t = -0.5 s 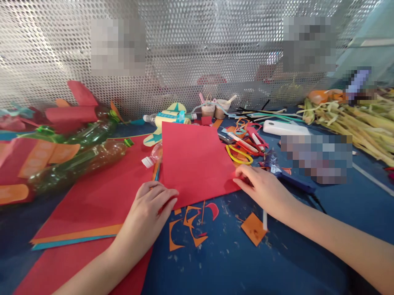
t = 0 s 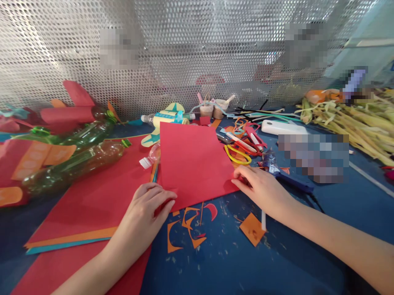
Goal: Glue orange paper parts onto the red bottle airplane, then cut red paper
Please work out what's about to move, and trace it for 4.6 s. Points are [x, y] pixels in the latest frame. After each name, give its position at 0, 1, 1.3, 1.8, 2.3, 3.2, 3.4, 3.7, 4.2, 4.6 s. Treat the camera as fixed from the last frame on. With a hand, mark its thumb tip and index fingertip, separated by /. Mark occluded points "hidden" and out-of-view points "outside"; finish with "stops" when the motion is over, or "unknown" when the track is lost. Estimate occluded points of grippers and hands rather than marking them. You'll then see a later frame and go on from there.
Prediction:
left hand: [173, 197]/[176, 199] [171, 200]/[175, 201] [170, 211]/[185, 204] [184, 224]/[195, 209] [183, 224]/[195, 209] [184, 223]/[198, 204] [185, 222]/[199, 203] [187, 224]/[199, 204] [190, 229]/[199, 205] [190, 229]/[202, 203]
right hand: [235, 179]/[237, 182] [236, 181]/[240, 183] [236, 181]/[241, 185] [236, 181]/[240, 184] [235, 181]/[240, 183] [234, 179]/[239, 182] [234, 179]/[238, 182] [234, 178]/[236, 180] [225, 214]/[212, 203] [222, 216]/[208, 200]

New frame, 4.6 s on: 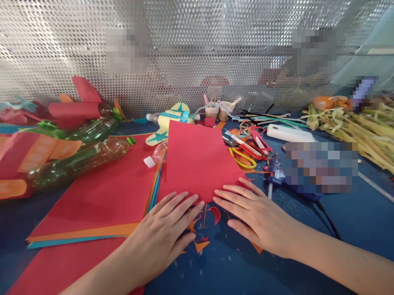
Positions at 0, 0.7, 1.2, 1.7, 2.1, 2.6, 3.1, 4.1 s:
red paper sheet: [199, 165] [201, 166] [201, 172] stops
left hand: [192, 231]/[205, 206] [183, 208]/[189, 188] [175, 203]/[181, 184] [177, 205]/[184, 196] [176, 219]/[198, 212] [177, 224]/[201, 216] [181, 227]/[201, 216] [187, 217]/[192, 194]
right hand: [226, 220]/[212, 202] [238, 189]/[235, 178] [238, 191]/[246, 191] [236, 191]/[244, 180] [236, 192]/[243, 191] [238, 195]/[244, 194] [237, 195]/[243, 193] [243, 202]/[241, 191]

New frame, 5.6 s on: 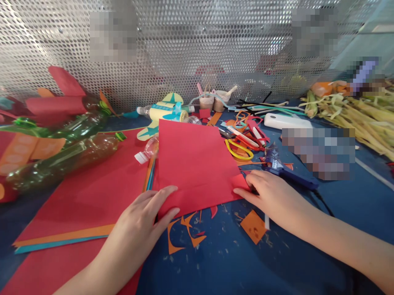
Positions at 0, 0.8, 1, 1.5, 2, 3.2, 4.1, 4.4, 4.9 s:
left hand: [175, 207]/[174, 188] [173, 223]/[195, 211] [175, 223]/[196, 211] [179, 223]/[198, 212] [176, 222]/[198, 213] [175, 226]/[191, 218] [158, 206]/[168, 201] [175, 220]/[183, 193] [171, 224]/[183, 215]
right hand: [235, 188]/[250, 196] [241, 187]/[244, 189] [237, 193]/[227, 190] [215, 228]/[206, 210] [243, 209]/[235, 204] [226, 230]/[214, 210] [229, 227]/[216, 212] [234, 207]/[223, 191] [233, 201]/[226, 190]

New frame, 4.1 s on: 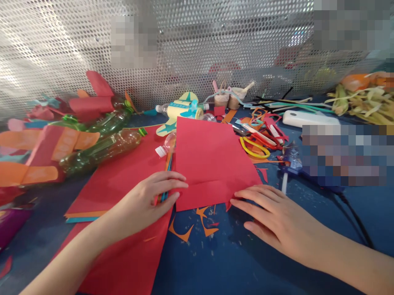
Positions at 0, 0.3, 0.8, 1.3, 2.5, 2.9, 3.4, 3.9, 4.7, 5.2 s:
red paper sheet: [211, 164] [208, 164] [208, 163] [216, 173] [214, 160] [212, 151] [209, 169] [204, 181] [215, 165] [217, 159]
left hand: [177, 194]/[185, 191] [190, 208]/[198, 185] [189, 211]/[199, 204] [195, 232]/[209, 227] [177, 203]/[187, 199] [161, 175]/[165, 177] [185, 188]/[184, 184] [169, 197]/[170, 194] [148, 160]/[156, 158] [149, 159]/[151, 158]
right hand: [243, 219]/[230, 205] [248, 202]/[237, 186] [247, 196]/[239, 185] [222, 225]/[217, 223] [263, 177]/[262, 186] [272, 168]/[276, 173] [262, 197]/[254, 191] [251, 225]/[234, 198] [282, 160]/[277, 161] [286, 152]/[282, 149]

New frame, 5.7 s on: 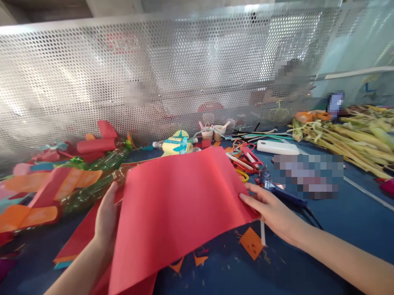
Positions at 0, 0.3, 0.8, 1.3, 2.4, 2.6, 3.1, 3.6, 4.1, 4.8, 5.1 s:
red paper sheet: [180, 209] [203, 182] [187, 170] [206, 168] [180, 182] [176, 177] [173, 181] stops
scissors with yellow and red handles: [240, 171] [240, 171] [240, 171] [240, 171] [240, 171] [231, 163] [231, 166] [233, 157] [234, 132] [239, 127] [252, 120]
left hand: [124, 180]/[142, 183] [145, 184]/[170, 189] [153, 188]/[147, 191] [203, 207]/[201, 198] [194, 199]/[189, 186] [191, 195]/[188, 182] [188, 195]/[191, 185] [191, 198]/[190, 184] [191, 197]/[192, 185] stops
right hand: [237, 192]/[231, 188] [238, 187]/[235, 181] [228, 188]/[230, 174] [214, 180]/[214, 166] [216, 191]/[211, 185] [227, 174]/[225, 175] [230, 171]/[230, 165] [224, 160]/[223, 158] [231, 138]/[221, 141] [232, 135]/[225, 136] [237, 130]/[230, 125]

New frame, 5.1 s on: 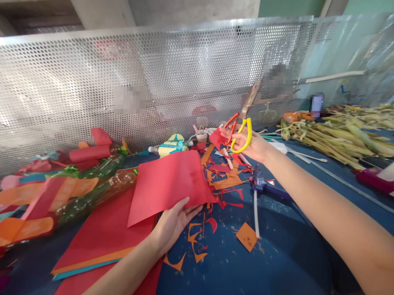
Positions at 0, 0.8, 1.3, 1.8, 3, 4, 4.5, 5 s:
red paper sheet: [171, 184] [170, 185] [173, 181] [173, 181] [173, 181] [172, 172] [181, 160] [157, 151]
scissors with yellow and red handles: [241, 124] [229, 133] [235, 134] [236, 135] [237, 137] [216, 161] [218, 151] [212, 171]
left hand: [189, 198]/[190, 186] [189, 198]/[194, 192] [192, 192]/[207, 222] [217, 167]/[213, 151] [215, 181]/[209, 192] [187, 183]/[192, 180] [191, 175]/[187, 175] [163, 159]/[164, 160]
right hand: [229, 133]/[222, 128] [222, 142]/[220, 141] [221, 146]/[220, 146] [223, 148]/[222, 147] [221, 143]/[232, 143] [194, 168]/[209, 170] [202, 163]/[214, 156] [200, 164]/[209, 186]

